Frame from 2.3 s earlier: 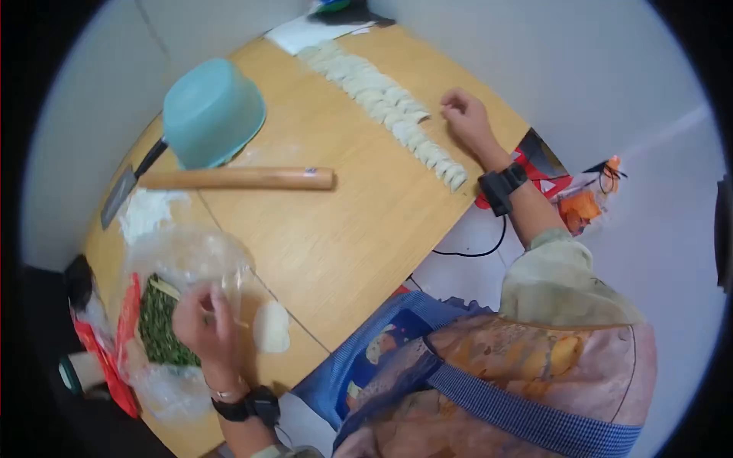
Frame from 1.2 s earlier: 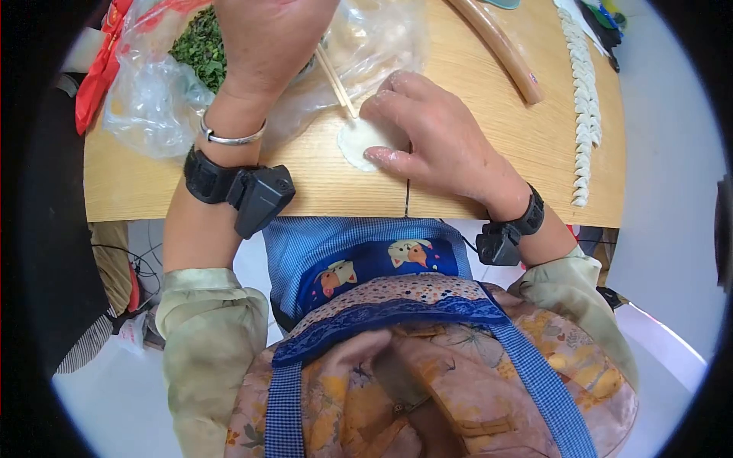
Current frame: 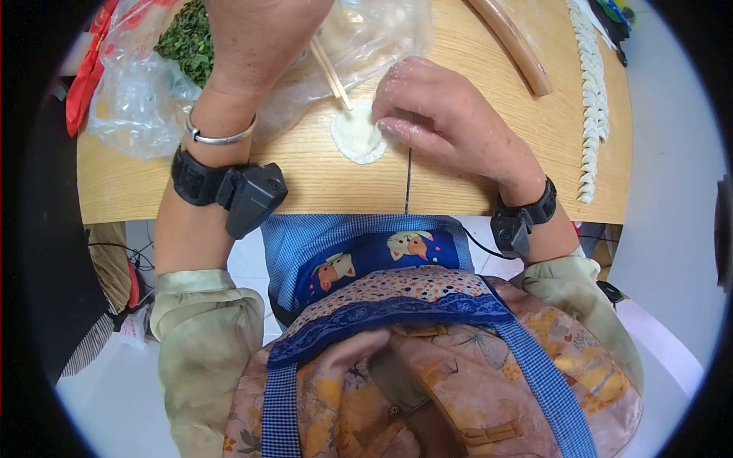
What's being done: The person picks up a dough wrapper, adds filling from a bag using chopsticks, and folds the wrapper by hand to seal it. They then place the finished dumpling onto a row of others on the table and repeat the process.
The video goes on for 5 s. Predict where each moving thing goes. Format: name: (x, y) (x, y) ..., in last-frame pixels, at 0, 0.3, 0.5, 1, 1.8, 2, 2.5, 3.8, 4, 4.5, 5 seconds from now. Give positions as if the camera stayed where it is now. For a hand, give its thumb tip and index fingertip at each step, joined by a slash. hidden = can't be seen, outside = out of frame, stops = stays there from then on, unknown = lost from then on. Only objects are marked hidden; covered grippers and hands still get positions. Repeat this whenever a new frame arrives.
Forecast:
pair of wooden chopsticks: (326, 65) (326, 65) (326, 65) (326, 65) (326, 65) (326, 65) (326, 65) (326, 65) (326, 65) (326, 65) (300, 14)
round white dumpling wrapper: (360, 132) (360, 132) (360, 132) (350, 126) (346, 116) (374, 91) (372, 117) (381, 84) (382, 87) (373, 151) (251, 132)
round white dumpling wrapper: hidden hidden hidden hidden hidden hidden (383, 134) (332, 157) (360, 151) (356, 141) (352, 133)
left hand: outside outside outside (377, 197)/(381, 184) (358, 182)/(367, 164) (353, 183)/(366, 167) (360, 137)/(362, 121) (318, 153)/(315, 139) (359, 153)/(355, 143) (380, 153)/(363, 117) (252, 137)/(245, 119)
right hand: (392, 126)/(390, 114) (403, 129)/(387, 116) (401, 131)/(388, 121) (380, 112)/(380, 103) (375, 113)/(374, 104) (392, 69)/(386, 73) (396, 81)/(382, 94) (423, 62)/(406, 65) (423, 62)/(409, 63) (405, 141)/(393, 134) (348, 59)/(325, 52)

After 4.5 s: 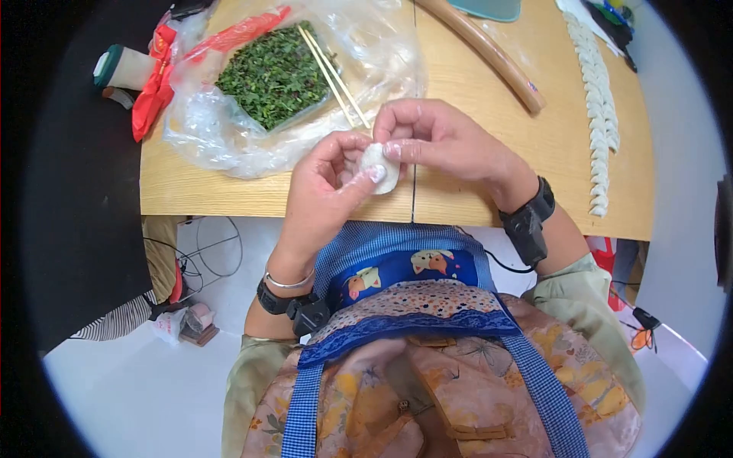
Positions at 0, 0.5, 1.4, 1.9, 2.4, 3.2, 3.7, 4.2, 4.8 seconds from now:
pair of wooden chopsticks: (333, 76) (317, 67) outside (306, 17) outside outside outside outside outside
round white dumpling wrapper: (380, 168) (285, 155) (213, 111) (226, 108) (232, 110) (240, 108) (241, 110) (259, 84) (251, 80)
left hand: (377, 166)/(365, 141) (287, 153)/(284, 141) (192, 124)/(205, 97) (206, 116)/(221, 94) (211, 121)/(224, 97) (221, 118)/(234, 96) (223, 120)/(236, 97) (238, 88)/(257, 71) (246, 81)/(252, 66)
right hand: (386, 153)/(381, 151) (357, 99)/(339, 95) outside (288, 2)/(289, 12) outside outside outside outside outside

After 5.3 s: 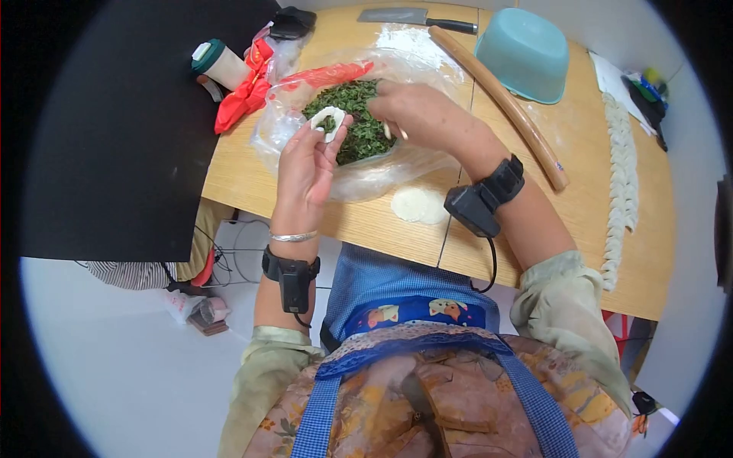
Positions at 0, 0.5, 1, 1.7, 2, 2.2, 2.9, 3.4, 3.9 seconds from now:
pair of wooden chopsticks: (387, 118) (407, 127) stops
round white dumpling wrapper: (328, 123) (366, 128) (422, 160) (433, 164) (436, 167) (433, 170) (426, 174) (424, 175) (428, 181)
left hand: (321, 127)/(329, 112) (361, 131)/(372, 116) (418, 159)/(429, 145) (421, 163)/(442, 150) (436, 176)/(444, 153) (441, 178)/(445, 154) (421, 173)/(427, 160) (419, 175)/(426, 163) (427, 184)/(432, 171)
right hand: (391, 117)/(382, 112) (426, 142)/(415, 128) (445, 185)/(442, 178) (451, 179)/(456, 169) (455, 171)/(459, 163) (454, 175)/(456, 165) (446, 196)/(454, 184) (444, 193)/(446, 183) (440, 199)/(451, 189)

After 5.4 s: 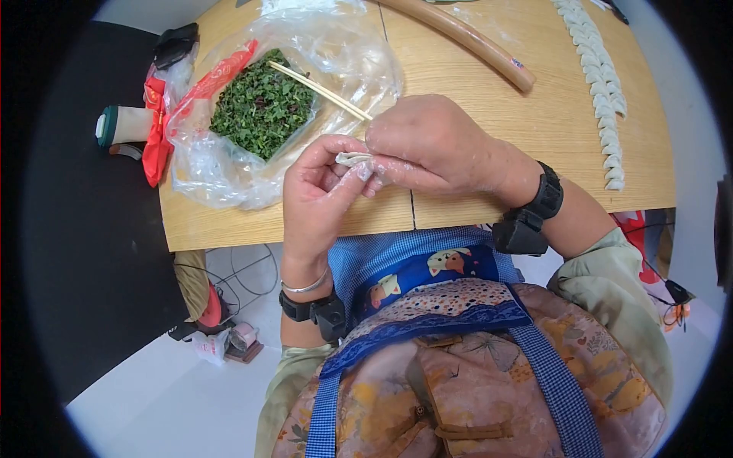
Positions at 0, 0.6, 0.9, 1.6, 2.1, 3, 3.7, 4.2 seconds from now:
round white dumpling wrapper: (356, 159) (362, 163) (364, 163) (371, 169) (379, 176) (383, 174) (377, 164) (368, 159)
left hand: (365, 167)/(362, 149) (369, 172)/(365, 153) (367, 172)/(363, 152) (370, 177)/(368, 155) (377, 183)/(376, 163) (375, 179)/(373, 159) (372, 159)/(369, 149) (355, 152)/(357, 139)
right hand: (378, 178)/(370, 154) (378, 180)/(368, 160) (378, 175)/(366, 155) (374, 178)/(383, 162) (373, 177)/(386, 159) (371, 149)/(387, 151) (370, 139)/(388, 147) (370, 139)/(380, 147)

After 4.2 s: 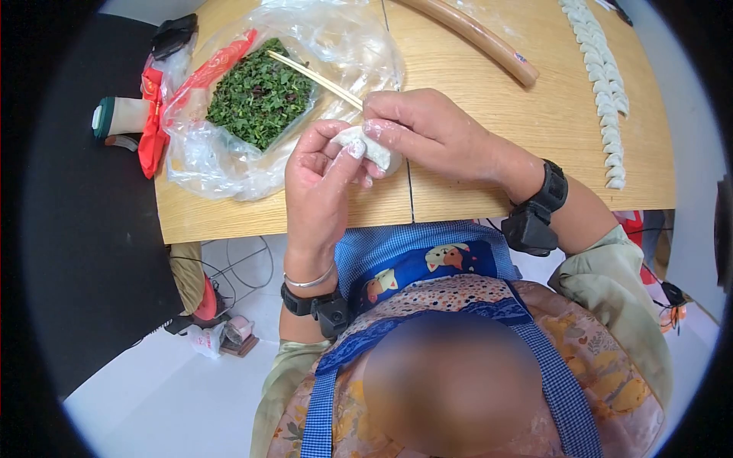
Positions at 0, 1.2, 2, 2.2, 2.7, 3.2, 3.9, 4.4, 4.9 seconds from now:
round white dumpling wrapper: (368, 149) (348, 127) (367, 122) (413, 106) (636, 130) (629, 120) (626, 119) stops
left hand: (354, 141)/(357, 129) (350, 141)/(336, 113) (354, 144)/(343, 108) (349, 152)/(331, 105) (265, 196)/(260, 171) (287, 182)/(288, 157) (294, 181)/(297, 158) (262, 251)/(269, 245) (361, 304)/(364, 309)
right hand: (370, 128)/(380, 137) (370, 130)/(375, 129) (372, 134)/(362, 104) (425, 119)/(420, 87) (632, 132)/(636, 125) (631, 128)/(634, 119) (629, 125)/(634, 121) (627, 119)/(633, 117) (606, 161)/(604, 148)

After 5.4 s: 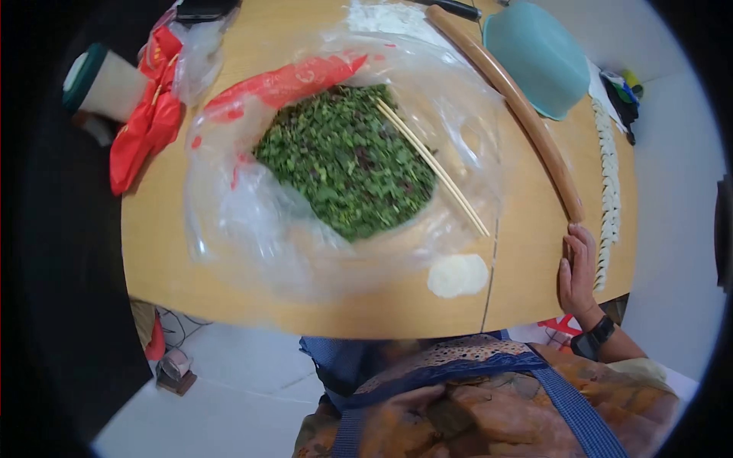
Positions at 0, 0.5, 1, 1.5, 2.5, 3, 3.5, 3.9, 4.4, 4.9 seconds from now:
pair of wooden chopsticks: (435, 166) (435, 166) (435, 166) (435, 166) (435, 166) (435, 166) (435, 166) (435, 166) (472, 150) (457, 108)
round white dumpling wrapper: (450, 277) (450, 277) (450, 277) (450, 277) (450, 277) (449, 280) (441, 296) (376, 320) (372, 276) (335, 248)
left hand: (343, 318)/(345, 324) (331, 316)/(331, 325) (293, 322)/(293, 330) (243, 328)/(252, 333) (446, 284)/(451, 268) (450, 289)/(455, 277) (444, 306)/(440, 295) (376, 347)/(383, 301) (341, 302)/(376, 258) (291, 269)/(334, 232)
right hand: (570, 261)/(569, 239) (567, 262)/(570, 235) (570, 261)/(572, 237) (573, 266)/(579, 252) (575, 252)/(582, 244) (577, 254)/(584, 247) (574, 256)/(581, 248) (492, 240)/(471, 225) (535, 226)/(527, 209) (467, 139)/(456, 141)

